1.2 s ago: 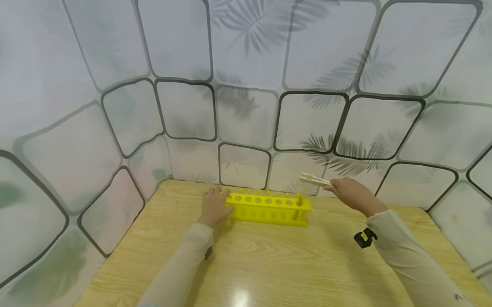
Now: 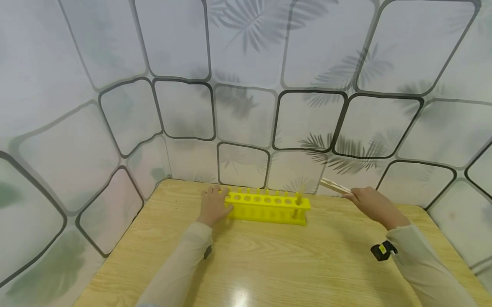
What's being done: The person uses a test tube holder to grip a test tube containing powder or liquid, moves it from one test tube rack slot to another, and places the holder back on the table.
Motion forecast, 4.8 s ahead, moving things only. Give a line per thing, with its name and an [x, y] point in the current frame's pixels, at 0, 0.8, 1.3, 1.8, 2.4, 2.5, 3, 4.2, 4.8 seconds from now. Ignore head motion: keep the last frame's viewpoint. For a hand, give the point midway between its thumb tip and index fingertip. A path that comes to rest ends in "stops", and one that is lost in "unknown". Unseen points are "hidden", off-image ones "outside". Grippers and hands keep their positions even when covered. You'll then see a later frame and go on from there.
wooden test tube holder: [338, 188] [358, 197] [367, 203] [373, 210] [376, 216] [377, 217] [379, 226] [380, 238] [379, 239]
right hand: [348, 200] [366, 212] [374, 217] [379, 222] [382, 225] [383, 226] [385, 235] [386, 246] [385, 247]

